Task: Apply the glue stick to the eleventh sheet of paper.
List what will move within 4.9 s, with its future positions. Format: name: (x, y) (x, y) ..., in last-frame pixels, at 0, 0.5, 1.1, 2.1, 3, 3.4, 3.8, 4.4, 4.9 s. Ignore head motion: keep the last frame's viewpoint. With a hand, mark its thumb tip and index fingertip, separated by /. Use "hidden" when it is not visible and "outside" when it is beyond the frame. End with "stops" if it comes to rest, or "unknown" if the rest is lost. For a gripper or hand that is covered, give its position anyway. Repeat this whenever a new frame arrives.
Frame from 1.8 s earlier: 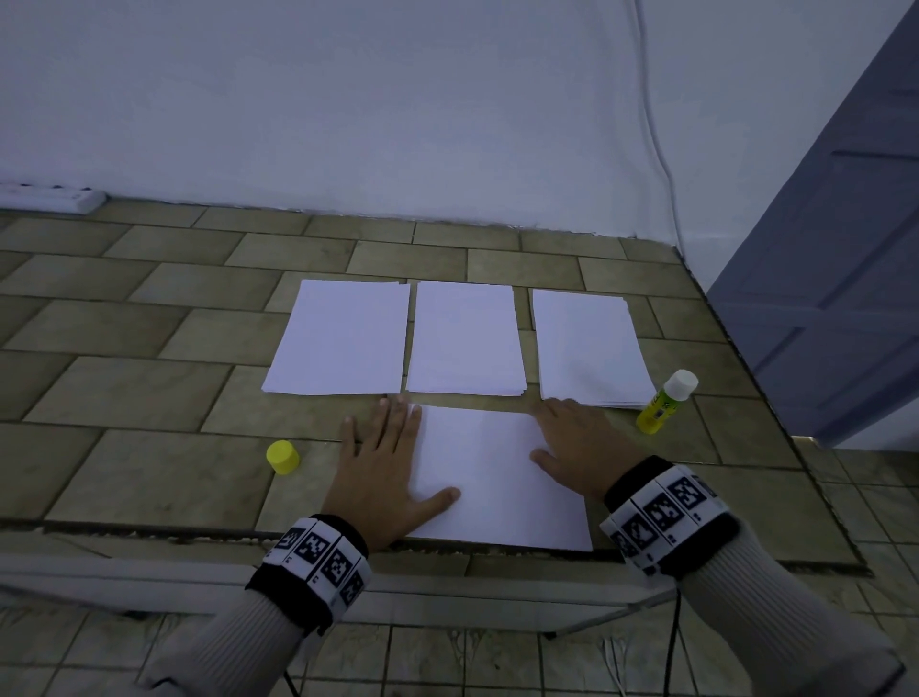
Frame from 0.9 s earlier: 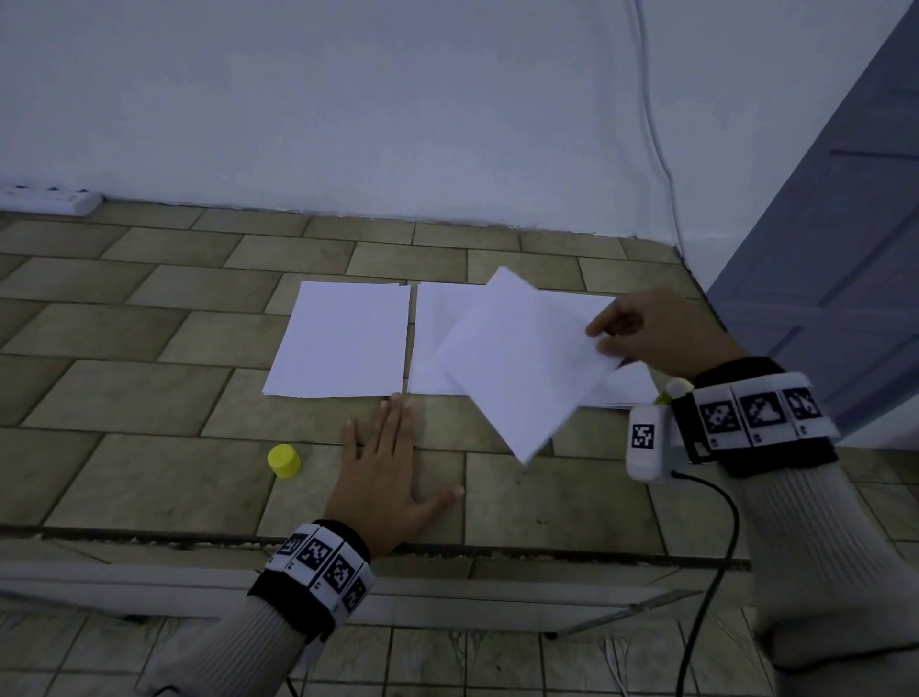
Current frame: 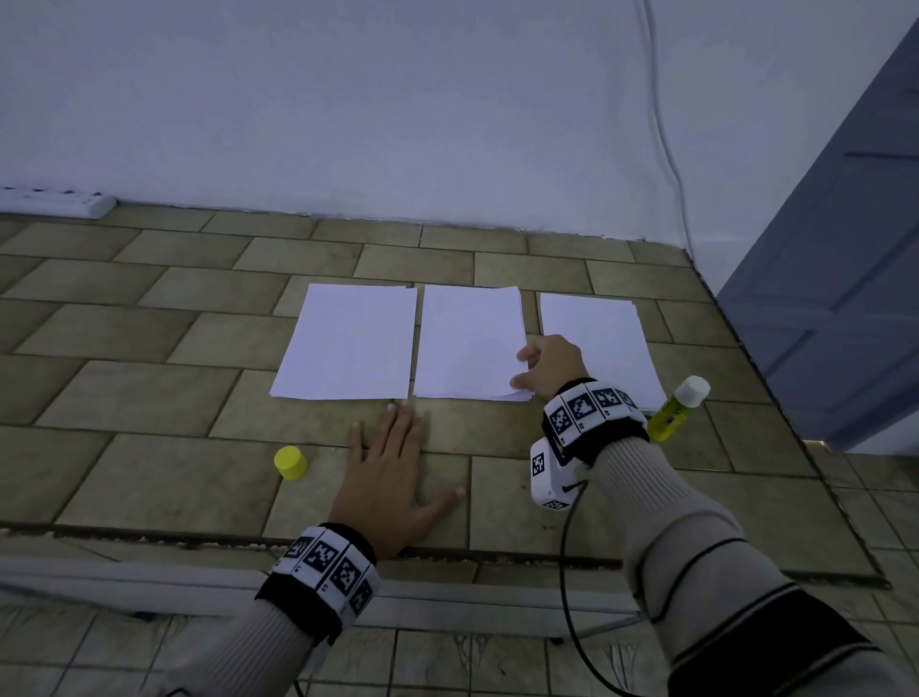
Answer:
yellow glue stick: (676, 410) (676, 410) (676, 410) (669, 406) (565, 399) (494, 391) (436, 385) (524, 391) (594, 392)
white paper sheet: (350, 341) (350, 341) (352, 333) (475, 391) (516, 487) (507, 492) stops
left hand: (462, 486)/(423, 411) (459, 482)/(421, 412) (393, 365)/(348, 332) (453, 435)/(447, 380) (465, 481)/(422, 424) (455, 494)/(424, 425) stops
right hand: (510, 380)/(523, 357) (512, 377)/(525, 354) (663, 360)/(730, 341) (651, 409)/(672, 398) (559, 395)/(561, 385) (475, 398)/(497, 382) (423, 400)/(436, 381) (515, 399)/(528, 395) (578, 398)/(594, 391)

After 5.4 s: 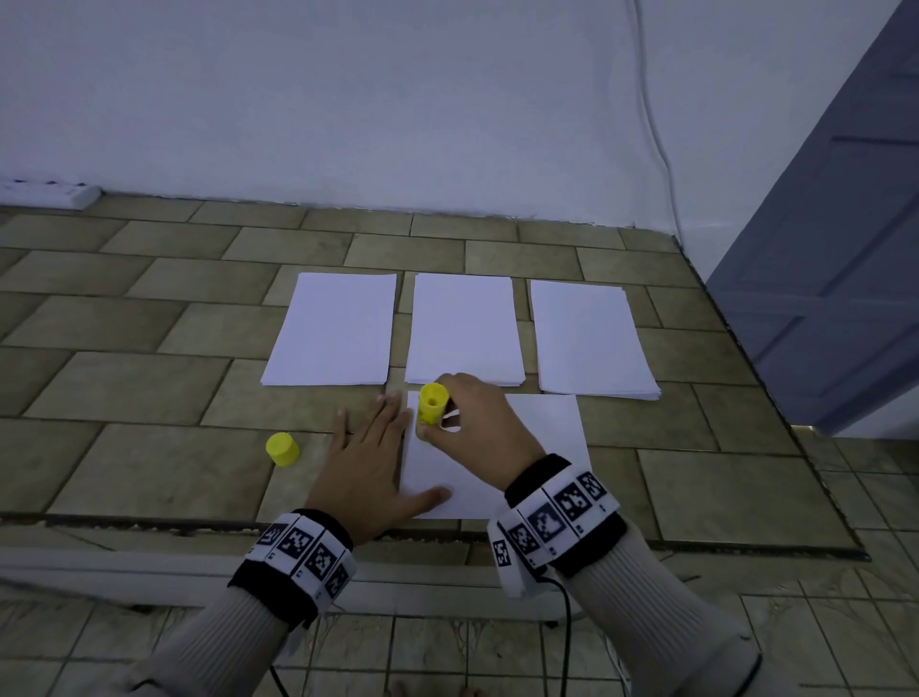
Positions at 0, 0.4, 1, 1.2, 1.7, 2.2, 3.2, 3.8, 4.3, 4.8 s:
yellow glue stick: (432, 407) (472, 415) (572, 418) (485, 441) (429, 463) (569, 473) (416, 465) (431, 369) (509, 464) (500, 426)
left hand: (449, 485)/(409, 403) (447, 487)/(409, 404) (445, 489)/(408, 406) (452, 504)/(409, 405) (447, 494)/(409, 415) (451, 508)/(408, 404) (450, 506)/(414, 413) (452, 508)/(408, 404) (452, 499)/(406, 406) (452, 500)/(407, 406)
right hand: (419, 424)/(429, 412) (461, 430)/(469, 423) (558, 429)/(567, 423) (472, 457)/(482, 446) (417, 484)/(426, 461) (556, 484)/(558, 475) (412, 489)/(405, 455) (430, 387)/(434, 368) (499, 482)/(495, 458) (496, 441)/(490, 426)

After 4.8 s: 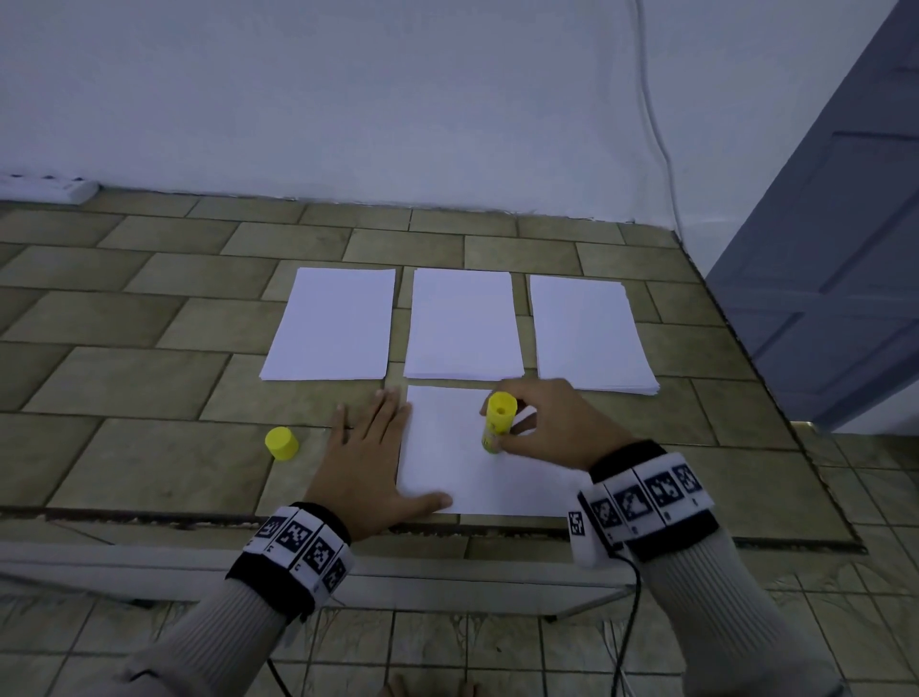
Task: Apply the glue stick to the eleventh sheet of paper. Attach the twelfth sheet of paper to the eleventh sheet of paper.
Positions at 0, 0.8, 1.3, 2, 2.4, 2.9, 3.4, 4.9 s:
yellow glue stick: (498, 420) (571, 450) (589, 438) (595, 390) (641, 391) (666, 386) stops
white paper sheet: (589, 333) (589, 333) (589, 333) (589, 333) (589, 333) (589, 333) (589, 333) (513, 314)
left hand: (450, 493)/(406, 400) (451, 493)/(405, 400) (451, 493)/(405, 399) (450, 495)/(405, 399) (449, 493)/(405, 400) (448, 494)/(405, 401) (445, 481)/(401, 399) (399, 409)/(392, 374)
right hand: (495, 435)/(489, 420) (558, 466)/(554, 443) (574, 456)/(572, 432) (588, 392)/(602, 368) (631, 389)/(647, 381) (645, 400)/(673, 389) (559, 369)/(567, 357) (532, 364)/(538, 330)

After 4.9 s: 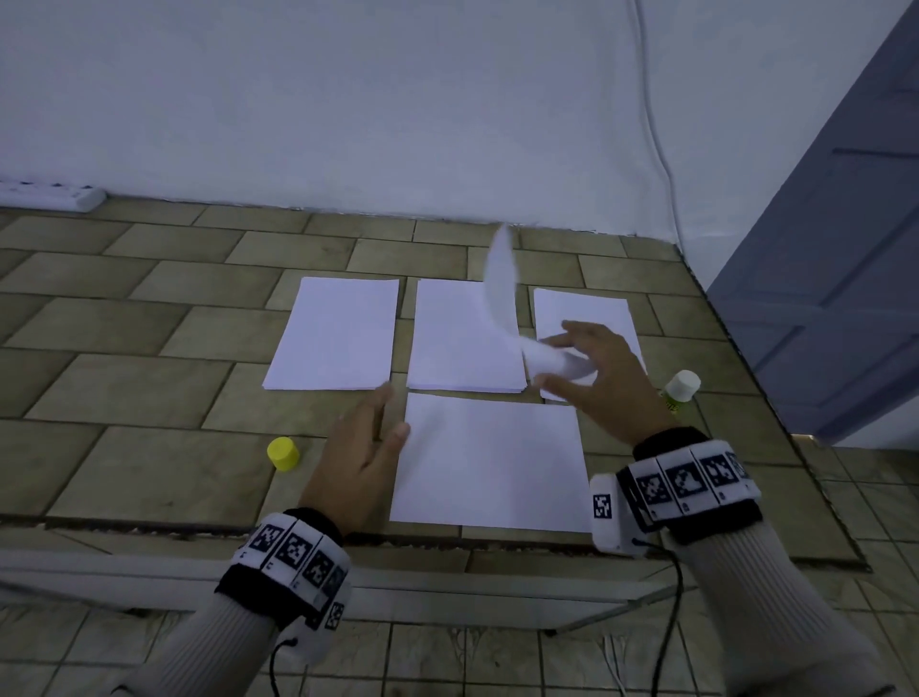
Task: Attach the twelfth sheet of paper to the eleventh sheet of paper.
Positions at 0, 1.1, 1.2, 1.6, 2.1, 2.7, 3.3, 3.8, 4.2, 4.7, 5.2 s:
white paper sheet: (517, 328) (499, 430) (496, 441) (495, 457) (495, 461) stops
left hand: (402, 421)/(395, 385) (419, 435)/(429, 409) (420, 437)/(431, 419) (425, 462)/(428, 443) (425, 464)/(428, 446) (425, 469)/(427, 451) (424, 472)/(424, 454) (423, 474)/(421, 447) (449, 449)/(423, 398) (436, 457)/(413, 429) (441, 451)/(414, 421)
right hand: (536, 377)/(541, 343) (578, 456)/(575, 427) (573, 462)/(572, 440) (572, 479)/(567, 453) (574, 487)/(567, 460) (578, 496)/(569, 465) (576, 495)/(567, 463) (574, 495)/(564, 463) (557, 477)/(559, 451) (424, 461)/(440, 412) (529, 444)/(564, 405)

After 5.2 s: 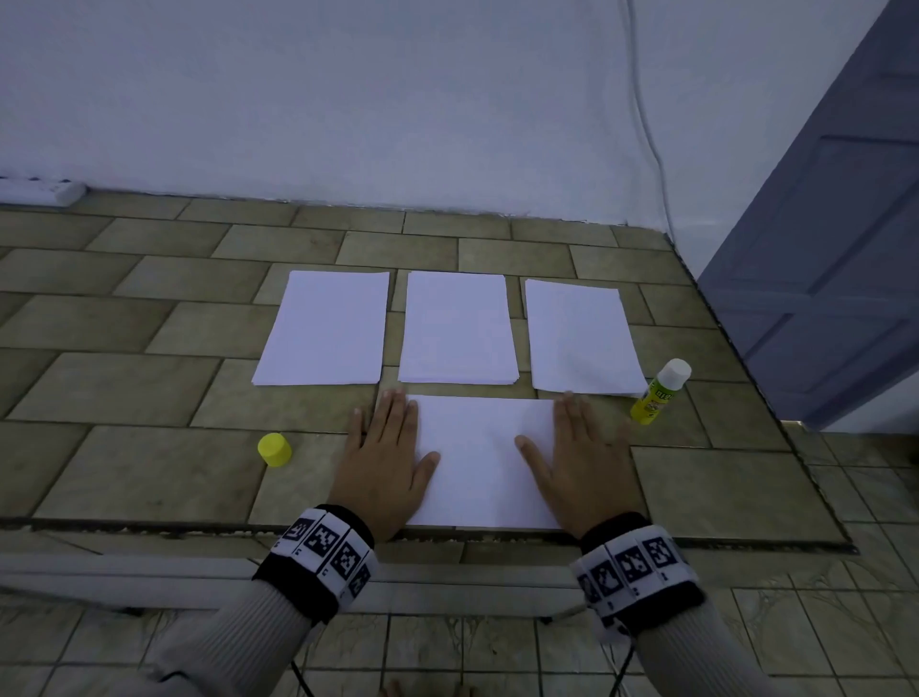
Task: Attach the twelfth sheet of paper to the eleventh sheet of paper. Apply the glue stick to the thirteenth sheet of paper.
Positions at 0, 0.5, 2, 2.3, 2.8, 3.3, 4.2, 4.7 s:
white paper sheet: (485, 460) (485, 460) (485, 460) (492, 471) (508, 416) (458, 327) stops
left hand: (434, 443)/(406, 414) (432, 441)/(407, 415) (459, 481)/(410, 400) (458, 483)/(411, 401) (460, 476)/(404, 393) (456, 475)/(408, 396) (457, 472)/(415, 401) (446, 417)/(435, 393)
right hand: (522, 435)/(556, 396) (477, 452)/(489, 401) (531, 434)/(529, 398) (550, 419)/(544, 406) (585, 359)/(571, 367) (512, 335)/(515, 324) (485, 365)/(505, 343) (578, 306)/(591, 287)

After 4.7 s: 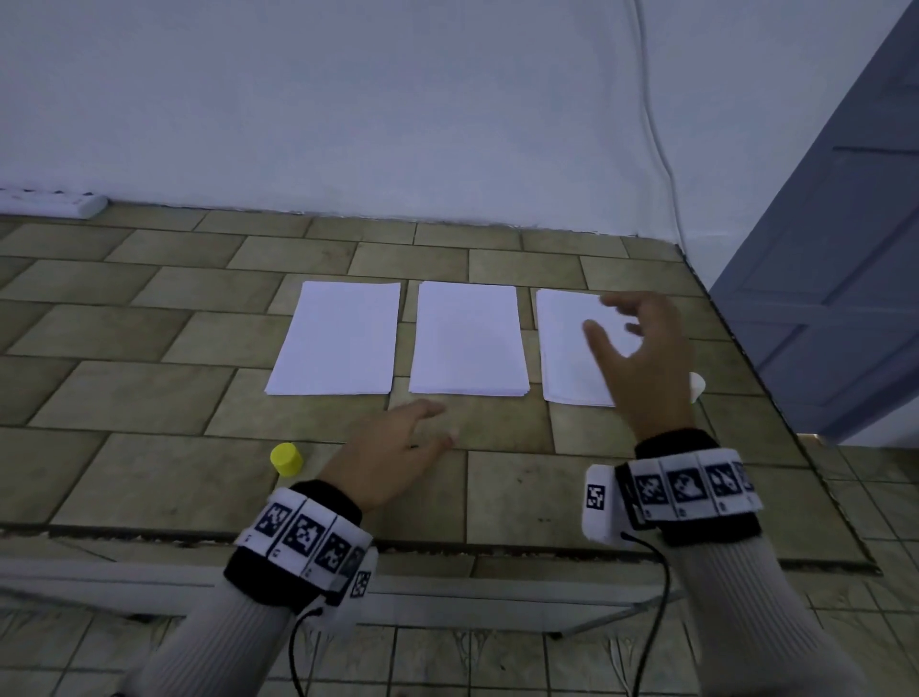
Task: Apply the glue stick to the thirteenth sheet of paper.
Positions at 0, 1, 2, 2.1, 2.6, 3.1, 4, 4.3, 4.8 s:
yellow glue stick: (696, 387) (670, 401) (640, 402) (614, 401) (506, 386) (434, 379) (574, 384) (518, 390) (436, 419)
white paper sheet: (339, 338) (344, 333) (497, 460) (497, 461) (485, 481) stops
left hand: (458, 429)/(446, 404) (366, 361)/(341, 349) (422, 504)/(454, 454) (438, 480)/(440, 427) (444, 487)/(415, 416) (451, 488)/(417, 421) (448, 489)/(408, 419) stops
right hand: (590, 319)/(604, 300) (657, 394)/(668, 384) (625, 415)/(646, 385) (604, 409)/(623, 384) (497, 390)/(510, 371) (427, 390)/(436, 382) (566, 383)/(577, 386) (508, 402)/(521, 398) (426, 431)/(438, 423)

